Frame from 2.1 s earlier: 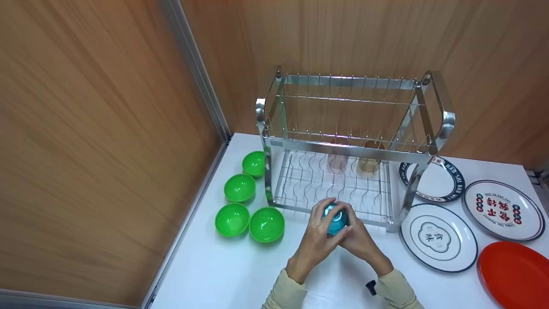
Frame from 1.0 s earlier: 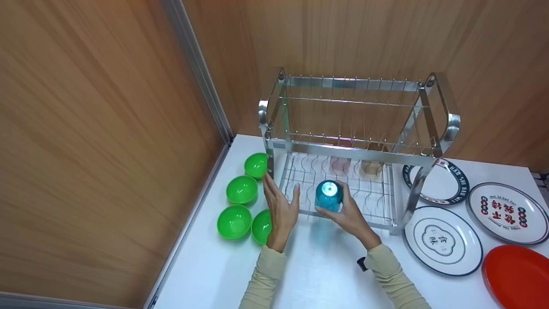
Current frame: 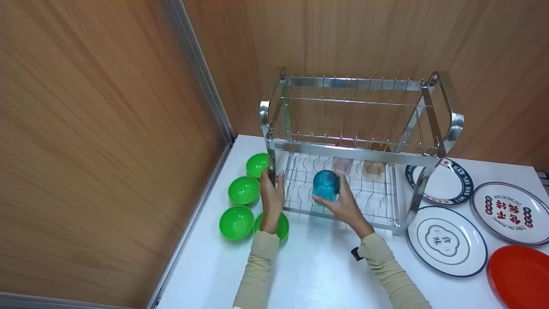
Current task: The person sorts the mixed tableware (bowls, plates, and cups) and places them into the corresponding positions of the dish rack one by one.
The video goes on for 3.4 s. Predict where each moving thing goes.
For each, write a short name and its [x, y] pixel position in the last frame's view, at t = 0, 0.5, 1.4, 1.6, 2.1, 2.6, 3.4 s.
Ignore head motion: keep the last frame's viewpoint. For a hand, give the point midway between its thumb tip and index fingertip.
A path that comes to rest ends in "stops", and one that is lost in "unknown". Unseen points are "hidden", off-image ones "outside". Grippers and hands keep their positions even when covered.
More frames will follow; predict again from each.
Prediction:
translucent blue cup: [326, 185] [317, 173] [312, 159] [311, 159] [311, 158] [311, 157] hidden
right hand: [319, 184] [310, 172] [309, 158] [307, 156] stops

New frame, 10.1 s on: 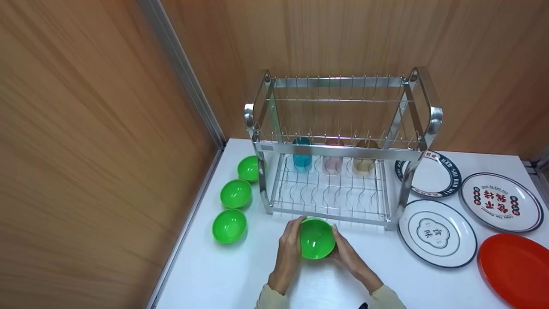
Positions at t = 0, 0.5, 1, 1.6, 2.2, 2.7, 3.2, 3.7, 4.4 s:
green plastic bowl: [316, 239] [321, 239] [323, 229] [338, 217] [360, 203] [364, 200] [364, 199] stops
left hand: [300, 223] [312, 229] [314, 230] [307, 228] [269, 223] [243, 225] [228, 227] [222, 231] [216, 236]
right hand: [325, 225] [320, 225] [322, 224] [332, 213] [350, 202] [354, 201] stops

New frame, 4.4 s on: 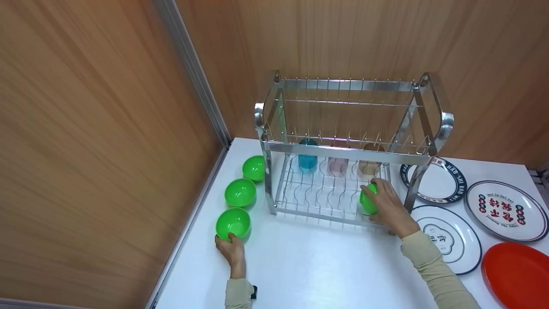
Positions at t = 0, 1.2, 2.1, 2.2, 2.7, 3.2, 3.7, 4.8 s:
green plastic bowl: [233, 225] [237, 228] [246, 229] [248, 229] [263, 227] [282, 227] [300, 229] [321, 236]
left hand: [219, 234] [218, 228] [225, 222] [227, 221] [242, 216] [262, 214] [280, 214] [317, 232]
right hand: [362, 202] [354, 201] [350, 202] [348, 202] [340, 210] [335, 214] [328, 219] [321, 227]

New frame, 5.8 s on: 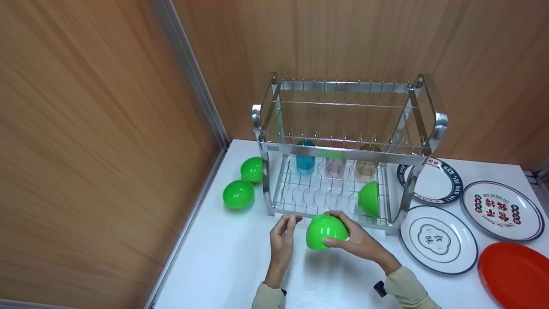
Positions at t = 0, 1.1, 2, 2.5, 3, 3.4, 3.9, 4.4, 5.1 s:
green plastic bowl: [327, 232] [341, 210] [349, 200] [351, 199] stops
green plastic bowl: [238, 195] [238, 195] [238, 195] [238, 195] [238, 194] [238, 194] [239, 195] [236, 199] [237, 206]
left hand: [294, 217] [244, 207] [218, 202] [218, 203] [222, 202] [224, 199] [223, 201] [218, 198] [220, 204]
right hand: [322, 227] [333, 208] [339, 201] [340, 200] [341, 200] [346, 200] [346, 202] [343, 199] [339, 196]

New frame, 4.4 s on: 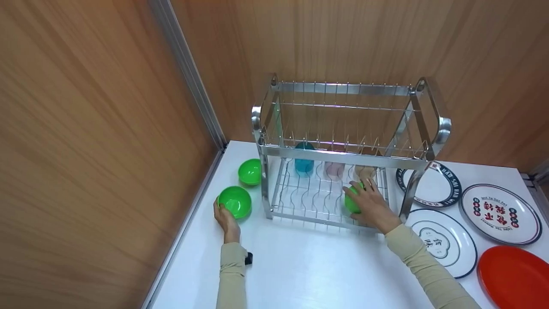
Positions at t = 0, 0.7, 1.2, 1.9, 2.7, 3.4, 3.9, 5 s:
green plastic bowl: [234, 203] [235, 210] [240, 214] [254, 221] [286, 221] [311, 226] [317, 228] [324, 219]
left hand: [215, 201] [218, 207] [223, 210] [237, 212] [269, 210] [296, 214] [309, 218] [311, 216]
right hand: [342, 202] [338, 199] [335, 199] [332, 205] [328, 210] [322, 213] stops

